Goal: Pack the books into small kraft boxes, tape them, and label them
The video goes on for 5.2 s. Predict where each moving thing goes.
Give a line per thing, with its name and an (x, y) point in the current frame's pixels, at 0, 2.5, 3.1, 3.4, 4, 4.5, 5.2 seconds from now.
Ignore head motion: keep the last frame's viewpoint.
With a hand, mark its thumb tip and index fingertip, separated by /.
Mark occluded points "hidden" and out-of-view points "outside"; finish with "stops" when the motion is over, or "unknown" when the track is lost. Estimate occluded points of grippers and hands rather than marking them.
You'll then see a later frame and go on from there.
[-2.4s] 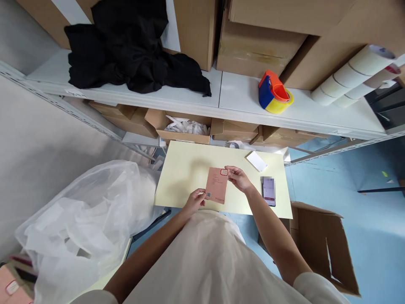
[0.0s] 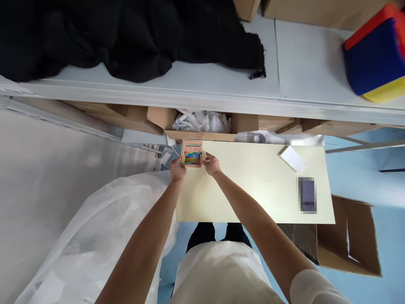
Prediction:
blue and orange tape dispenser: (377, 57) hidden (286, 189) stops
large translucent plastic bag of foam wrap: (101, 245) (101, 245) (101, 245) (127, 243) (116, 272) (112, 276) (117, 281)
left hand: (184, 164)/(185, 158) (282, 210)/(274, 196) outside outside outside unknown

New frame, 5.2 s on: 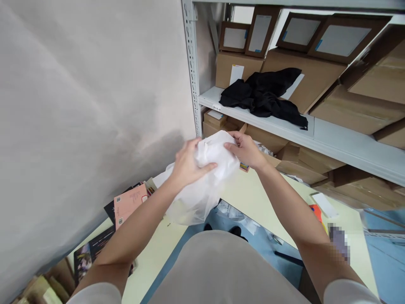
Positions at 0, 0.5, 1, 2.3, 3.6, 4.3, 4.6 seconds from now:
small pink illustrated book: (244, 166) (244, 166) (244, 166) (244, 166) (244, 161) (275, 205) (274, 207)
large translucent plastic bag of foam wrap: (190, 194) (190, 189) (184, 178) stops
white foam wrapping sheet: (214, 155) (220, 160) (245, 187) (258, 199) (251, 193) stops
left hand: (206, 159)/(196, 139) (221, 160)/(220, 158) (246, 170)/(245, 159) (242, 206)/(237, 188) (237, 163)/(236, 164) (272, 210)/(273, 206) (272, 216)/(270, 207)
right hand: (226, 144)/(223, 137) (222, 169)/(227, 155) (281, 176)/(278, 180) (287, 210)/(290, 201) (246, 163)/(247, 162) (283, 217)/(281, 210) (284, 220)/(283, 212)

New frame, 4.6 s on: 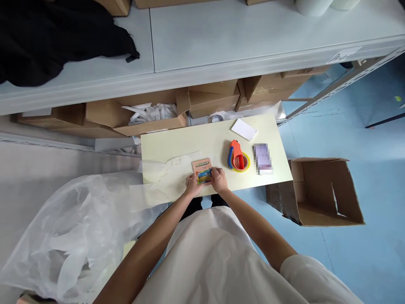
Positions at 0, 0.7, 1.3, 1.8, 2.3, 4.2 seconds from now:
small pink illustrated book: (202, 171) (203, 172) (211, 169) (201, 166) (199, 169) (176, 170)
white foam wrapping sheet: (171, 179) (172, 181) (180, 175) (180, 171) (191, 168) (175, 168)
left hand: (203, 184)/(200, 173) (205, 192)/(202, 178) (213, 185)/(213, 173) (200, 174)/(201, 172) (191, 177)/(191, 171) (168, 180)/(173, 179)
right hand: (215, 178)/(212, 169) (213, 171)/(211, 174) (217, 177)/(219, 176) (199, 184)/(198, 174) (206, 181)/(209, 172) (172, 185)/(177, 177)

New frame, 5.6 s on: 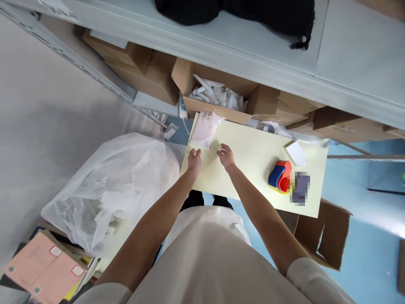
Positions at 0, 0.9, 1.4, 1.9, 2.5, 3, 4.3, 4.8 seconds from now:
small kraft box with white label: hidden outside outside outside outside hidden (262, 210) (277, 220)
left hand: (201, 152)/(200, 151) outside outside outside outside outside (223, 179)/(226, 179) (225, 184)/(226, 186)
right hand: (217, 152)/(220, 144) (162, 262)/(161, 256) outside outside outside outside (280, 193)/(273, 187) (277, 180)/(274, 177)

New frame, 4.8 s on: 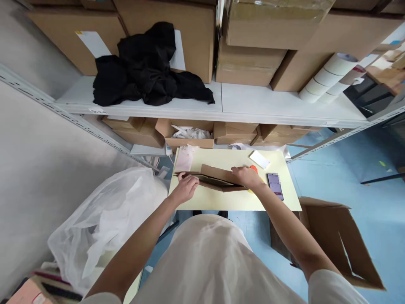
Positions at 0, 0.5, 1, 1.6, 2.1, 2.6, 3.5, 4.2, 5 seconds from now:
small kraft box with white label: (212, 179) (215, 180) (208, 176) (215, 175) (214, 176) (214, 183) (215, 178) (225, 176) (224, 179)
left hand: (196, 183)/(198, 187) (205, 188)/(205, 190) (193, 167)/(188, 168) (191, 170)/(190, 175) (204, 187)/(199, 171) (192, 212)/(200, 175) (202, 182)/(198, 169) (222, 192)/(222, 173) (219, 192)/(221, 176)
right hand: (234, 173)/(235, 173) (228, 170)/(229, 169) (229, 169)/(233, 156) (240, 183)/(240, 178) (237, 184)/(232, 176) (236, 205)/(225, 182) (235, 180)/(229, 169) (236, 189)/(241, 171) unknown

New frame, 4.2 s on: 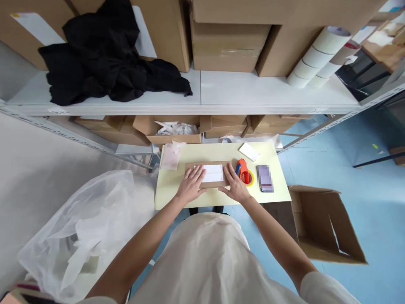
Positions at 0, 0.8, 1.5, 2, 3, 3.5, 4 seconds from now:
blue and orange tape dispenser: (244, 172) (233, 172) (222, 172) (218, 174) (211, 176) (211, 177) (245, 173)
small kraft box with white label: (208, 175) (209, 177) (205, 188) (205, 188) (211, 184) (211, 185) (197, 179)
left hand: (207, 191)/(207, 171) (204, 191)/(206, 174) (197, 169)/(201, 169) (190, 170)/(188, 176) (186, 180)/(185, 173) (194, 196)/(193, 164) (183, 195)/(182, 165)

